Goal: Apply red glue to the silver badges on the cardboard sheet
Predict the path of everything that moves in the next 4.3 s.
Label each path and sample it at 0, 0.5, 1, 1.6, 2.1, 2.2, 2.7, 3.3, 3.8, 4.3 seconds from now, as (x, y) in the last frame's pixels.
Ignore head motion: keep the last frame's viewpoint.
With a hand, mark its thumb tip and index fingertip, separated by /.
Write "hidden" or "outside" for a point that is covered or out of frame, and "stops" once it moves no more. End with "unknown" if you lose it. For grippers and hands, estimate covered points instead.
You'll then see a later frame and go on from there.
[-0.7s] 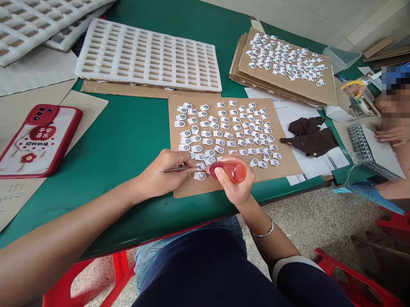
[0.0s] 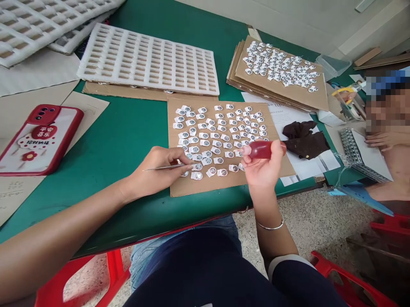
red glue squeeze bottle: (262, 150) (292, 91) (268, 105) (271, 106) (268, 109) (266, 112) (251, 122) (221, 142) stops
metal tweezers: (169, 167) (130, 182) (198, 156) (201, 156) (195, 173) (199, 175) (195, 193) (207, 203) stops
left hand: (191, 166)/(189, 168) (166, 173)/(160, 173) (215, 151)/(211, 151) (226, 157)/(220, 156) (211, 167)/(210, 167) (210, 170)/(210, 170) (203, 175)/(206, 177) (208, 180)/(209, 182) stops
right hand: (275, 141)/(257, 147) (315, 68)/(282, 89) (287, 85)/(261, 106) (296, 80)/(269, 106) (282, 89)/(261, 107) (277, 94)/(258, 107) (249, 113)/(239, 118) (204, 150)/(212, 146) stops

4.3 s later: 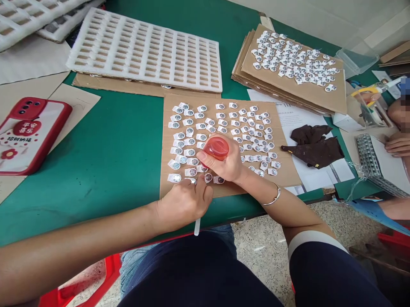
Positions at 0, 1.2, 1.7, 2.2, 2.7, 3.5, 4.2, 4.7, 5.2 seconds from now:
red glue squeeze bottle: (216, 149) (217, 149) (218, 146) (219, 145) (219, 147) (242, 173) (236, 172) stops
metal tweezers: (199, 217) (199, 217) (197, 216) (196, 215) (195, 213) (185, 190) (184, 193) stops
left hand: (204, 190)/(202, 192) (204, 190)/(202, 193) (203, 190)/(203, 192) (200, 189)/(203, 190) (200, 187)/(203, 191) (199, 181)/(196, 185) stops
right hand: (197, 156)/(206, 153) (199, 155)/(208, 154) (200, 151)/(210, 151) (202, 151)/(213, 149) (201, 154)/(211, 151) (228, 171)/(236, 161) (223, 169)/(229, 162) stops

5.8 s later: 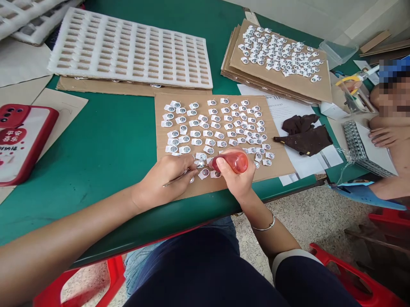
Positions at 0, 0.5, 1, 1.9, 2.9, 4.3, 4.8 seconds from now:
red glue squeeze bottle: (231, 163) (232, 162) (231, 162) (228, 164) (257, 152) (235, 119) (214, 131)
metal tweezers: (180, 177) (179, 175) (179, 174) (175, 167) (172, 162) hidden (196, 199)
left hand: (195, 173)/(195, 176) (194, 172)/(194, 175) (194, 173)/(194, 175) (196, 168)/(191, 170) (194, 165)/(190, 167) unknown
right hand: (219, 159)/(223, 157) (220, 159)/(223, 156) (219, 159)/(223, 156) (216, 160)/(218, 158) (262, 144)/(249, 149) (225, 111)/(223, 117) (197, 134)/(206, 135)

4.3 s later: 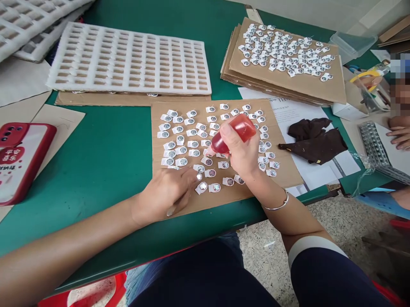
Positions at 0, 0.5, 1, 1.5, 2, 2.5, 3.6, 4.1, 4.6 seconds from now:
red glue squeeze bottle: (232, 135) (210, 148) (209, 149) (210, 149) (210, 146) (211, 144) hidden (240, 140) (226, 162)
metal tweezers: hidden (193, 219) (193, 219) (192, 220) (192, 218) (190, 217) hidden (183, 178) hidden
right hand: (220, 127)/(220, 131) (190, 151)/(201, 151) (190, 152)/(199, 151) (191, 152)/(200, 151) (191, 150)/(201, 150) (192, 148)/(204, 147) unknown

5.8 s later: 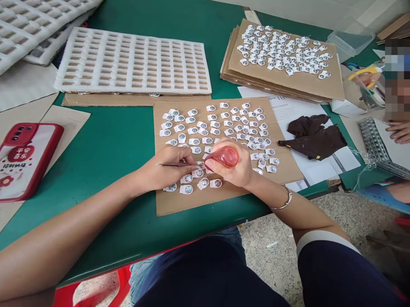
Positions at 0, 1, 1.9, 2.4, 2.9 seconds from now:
right hand: (207, 165)/(213, 157) (210, 159)/(216, 154) (211, 158)/(217, 153) stops

